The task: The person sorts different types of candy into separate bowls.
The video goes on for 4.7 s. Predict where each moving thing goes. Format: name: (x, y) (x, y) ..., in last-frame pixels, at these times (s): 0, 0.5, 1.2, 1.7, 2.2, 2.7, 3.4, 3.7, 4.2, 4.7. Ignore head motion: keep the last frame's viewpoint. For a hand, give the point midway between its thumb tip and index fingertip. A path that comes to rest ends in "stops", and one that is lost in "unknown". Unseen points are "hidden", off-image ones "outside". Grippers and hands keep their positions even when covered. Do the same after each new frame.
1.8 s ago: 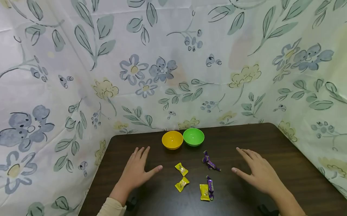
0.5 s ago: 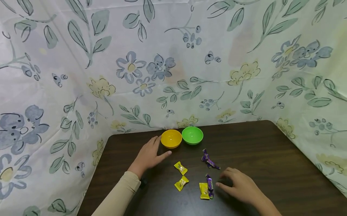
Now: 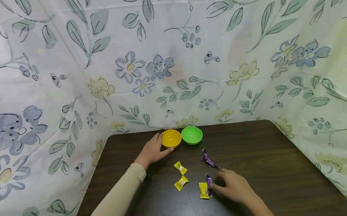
purple wrapped candy: (209, 185) (209, 184) (209, 182) (209, 179) (211, 179) (211, 180) (210, 170) (209, 165) (207, 158) (200, 151)
right hand: (213, 186) (209, 185) (210, 184) (211, 184) (212, 184) (213, 185) (212, 173) (210, 167) (207, 161) (199, 155)

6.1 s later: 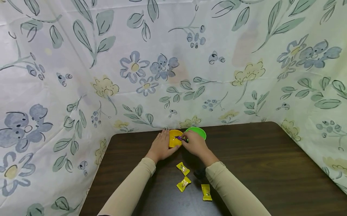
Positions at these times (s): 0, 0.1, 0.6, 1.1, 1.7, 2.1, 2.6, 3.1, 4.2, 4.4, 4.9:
purple wrapped candy: (182, 139) (181, 139) (175, 143) stops
purple wrapped candy: (214, 164) (214, 164) (214, 164) (214, 164) (214, 164) (214, 164) (214, 164) (214, 164) (205, 159) (203, 157) (197, 149)
right hand: (181, 141) (181, 141) (186, 140) (196, 146) (207, 157) (213, 161) (215, 168) (214, 168) (207, 163) (205, 161) (199, 154)

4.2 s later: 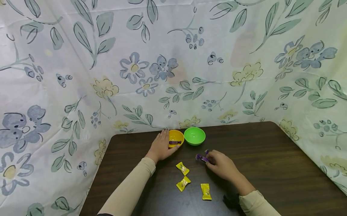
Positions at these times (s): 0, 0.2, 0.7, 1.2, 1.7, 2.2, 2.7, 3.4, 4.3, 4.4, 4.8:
purple wrapped candy: (204, 159) (203, 157) (196, 149) (190, 143) (185, 140) (180, 138) (175, 142) stops
right hand: (206, 163) (204, 161) (198, 154) (191, 147) (186, 143) (181, 141) (181, 139) (192, 144) (209, 161) stops

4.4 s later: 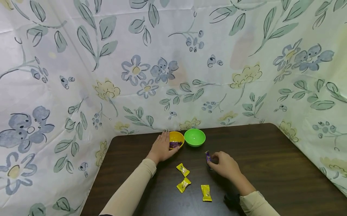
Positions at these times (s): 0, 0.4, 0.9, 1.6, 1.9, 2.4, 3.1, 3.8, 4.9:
purple wrapped candy: (208, 157) (208, 157) (206, 158) (204, 159) (202, 157) (197, 153) (190, 145) (183, 141) (176, 143)
right hand: (210, 163) (209, 164) (209, 164) (208, 164) (205, 161) (200, 157) (193, 149) (186, 143) (185, 141)

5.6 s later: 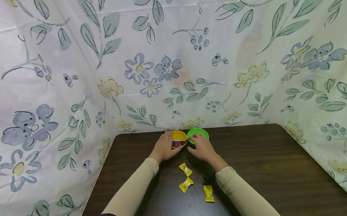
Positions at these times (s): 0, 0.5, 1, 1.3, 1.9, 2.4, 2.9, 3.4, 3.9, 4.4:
left hand: (176, 139) (176, 139) (177, 138) (174, 138) (179, 146) (187, 169) (188, 185) stops
right hand: (187, 145) (190, 144) (201, 137) (202, 138) (200, 137) stops

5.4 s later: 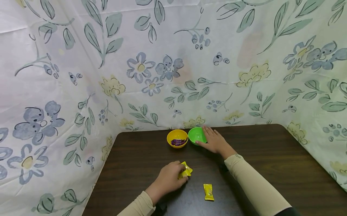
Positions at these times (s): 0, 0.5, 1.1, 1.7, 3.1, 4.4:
yellow wrapped candy: (186, 173) (183, 163) (185, 154) (188, 143) (199, 139) (199, 139)
left hand: (186, 176) (185, 166) (187, 156) (188, 145) (191, 143) (185, 168)

